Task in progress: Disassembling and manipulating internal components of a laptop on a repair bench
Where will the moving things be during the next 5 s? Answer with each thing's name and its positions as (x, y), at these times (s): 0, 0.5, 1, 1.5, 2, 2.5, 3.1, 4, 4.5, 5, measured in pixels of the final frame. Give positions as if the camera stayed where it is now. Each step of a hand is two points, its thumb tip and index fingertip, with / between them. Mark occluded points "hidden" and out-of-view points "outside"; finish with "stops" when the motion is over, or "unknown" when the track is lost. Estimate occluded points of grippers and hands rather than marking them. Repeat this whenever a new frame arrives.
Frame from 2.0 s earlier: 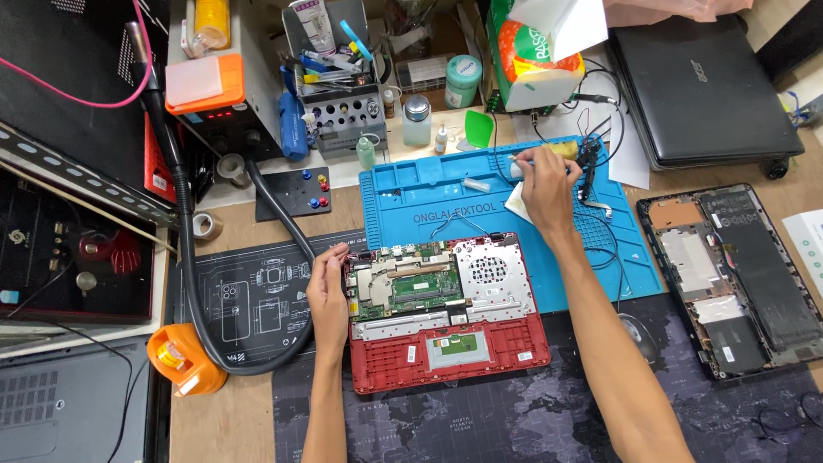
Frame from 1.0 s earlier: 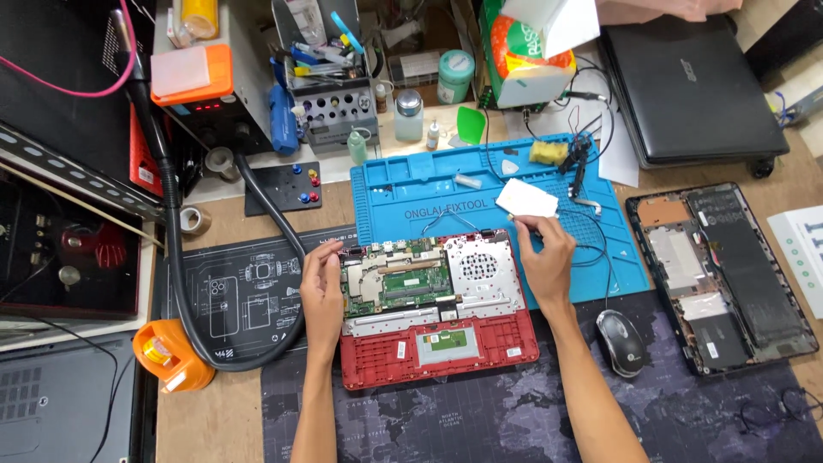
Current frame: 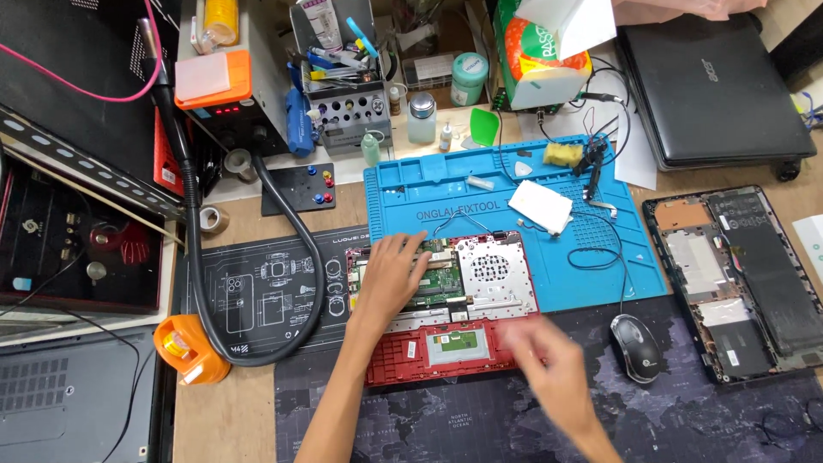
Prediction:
red laptop chassis with exposed motherboard: (445, 309) (446, 319) (442, 318) (438, 304) (431, 287) (424, 267) (424, 271) stops
metal tweezers: hidden hidden hidden hidden hidden hidden hidden hidden (392, 88) (418, 265)
left hand: (427, 256)/(425, 234) (445, 242)/(419, 258) (435, 252)/(411, 256) (381, 304)/(378, 302) (448, 363)/(442, 358) (440, 331)/(442, 334) (423, 346)/(441, 349) (351, 310)/(352, 298) (347, 310)/(351, 298) (352, 312)/(357, 306)
right hand: (510, 337)/(498, 331) (468, 396)/(448, 389) (462, 402)/(448, 395) (501, 317)/(494, 309) (427, 222)/(432, 221) (407, 214)/(411, 207) (421, 237)/(417, 220) (355, 118)/(362, 118) (386, 99)/(389, 95) (420, 273)/(404, 245)

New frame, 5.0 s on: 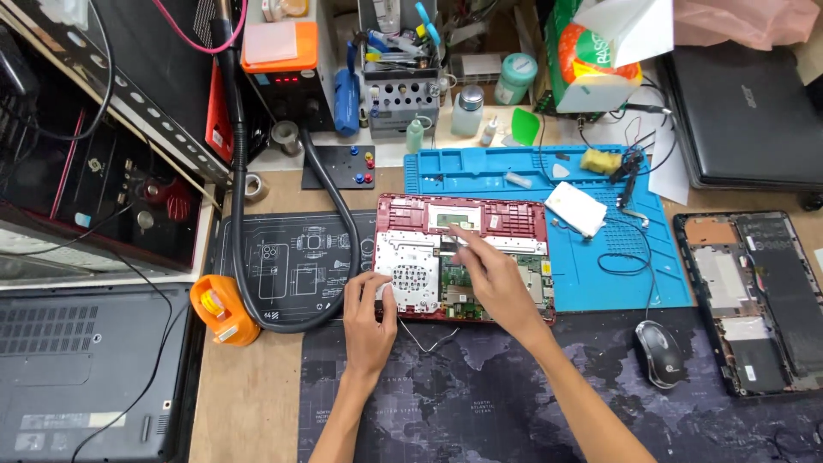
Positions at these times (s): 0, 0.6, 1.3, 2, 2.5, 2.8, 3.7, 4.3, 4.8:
metal tweezers: (460, 247) (597, 298) (581, 312) (490, 322) (436, 340) (437, 341) (446, 342) (451, 338) (448, 335)
left hand: (387, 288)/(392, 282) (391, 318)/(390, 283) (393, 308)/(394, 276) (394, 316)/(393, 290) (386, 323)/(389, 300) (387, 324)/(390, 299) (385, 330)/(398, 302) stops
right hand: (462, 255)/(448, 226) (573, 282)/(565, 272) (567, 290)/(555, 277) (460, 313)/(460, 301) (421, 340)/(422, 329) (422, 341)/(420, 333) (427, 332)/(422, 329) stops

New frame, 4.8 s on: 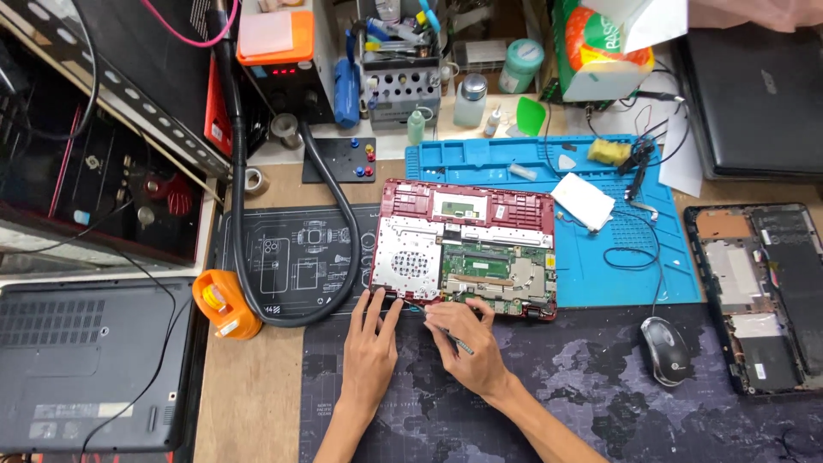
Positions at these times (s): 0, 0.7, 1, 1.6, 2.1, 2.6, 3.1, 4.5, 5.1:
metal tweezers: (447, 333) (449, 343) (452, 343) (452, 347) (455, 344) (457, 343) (454, 337) (491, 312) (480, 326)
right hand: (429, 328)/(424, 323) (431, 327)/(423, 321) (433, 326)/(425, 325) (434, 330)/(422, 325) (433, 328)/(425, 324) (435, 329)/(425, 324) (433, 327)/(426, 323) (470, 309)/(471, 303) (461, 320)/(454, 316)

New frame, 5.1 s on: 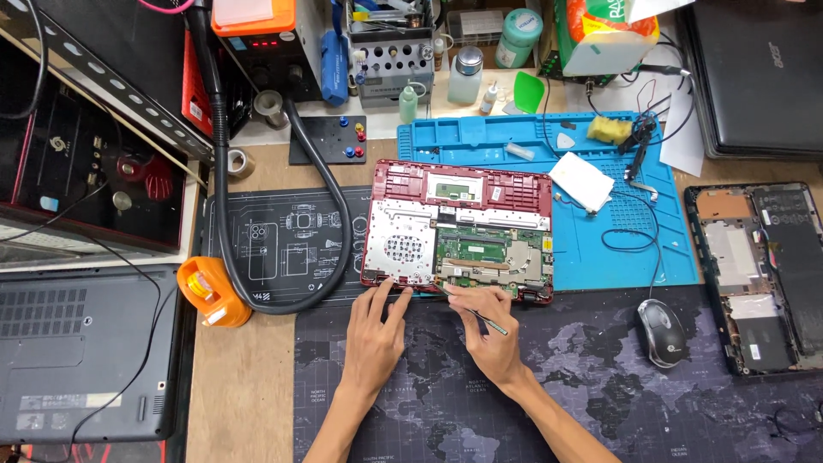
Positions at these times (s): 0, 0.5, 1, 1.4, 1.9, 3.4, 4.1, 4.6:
metal tweezers: (476, 313) (479, 309) (480, 306) (482, 304) (478, 307) (499, 304) stops
left hand: (392, 310)/(407, 289) (394, 312)/(409, 289) (384, 310)/(408, 291) (402, 309)/(417, 288) (410, 307)/(428, 289) (434, 282)/(434, 282) (440, 277)/(436, 272) (438, 277)/(438, 276)
right hand: (457, 306)/(450, 303) (457, 305)/(453, 297) (457, 305)/(456, 299) (460, 302)/(457, 298) (460, 306)/(456, 302) (475, 297)/(477, 297) stops

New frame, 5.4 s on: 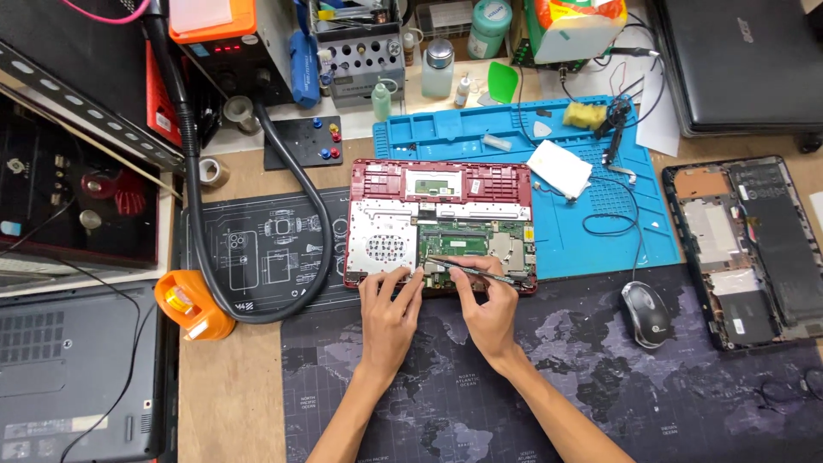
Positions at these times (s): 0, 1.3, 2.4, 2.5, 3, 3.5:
metal tweezers: (473, 271) (721, 197) (662, 211) (597, 233) (509, 274) (509, 289)
small strip of dark tape: hidden hidden (573, 251) (529, 287) (454, 303) (446, 305)
left hand: (420, 284)/(423, 273) (450, 287)/(442, 259) (483, 299)/(481, 271) (497, 308)/(493, 277) (445, 307)/(453, 300) (412, 297)/(414, 289)
right hand: (456, 270)/(458, 265) (696, 190)/(705, 187) (640, 218)/(645, 212) (585, 243)/(581, 241) (495, 290)/(486, 280) (520, 307)/(507, 291)

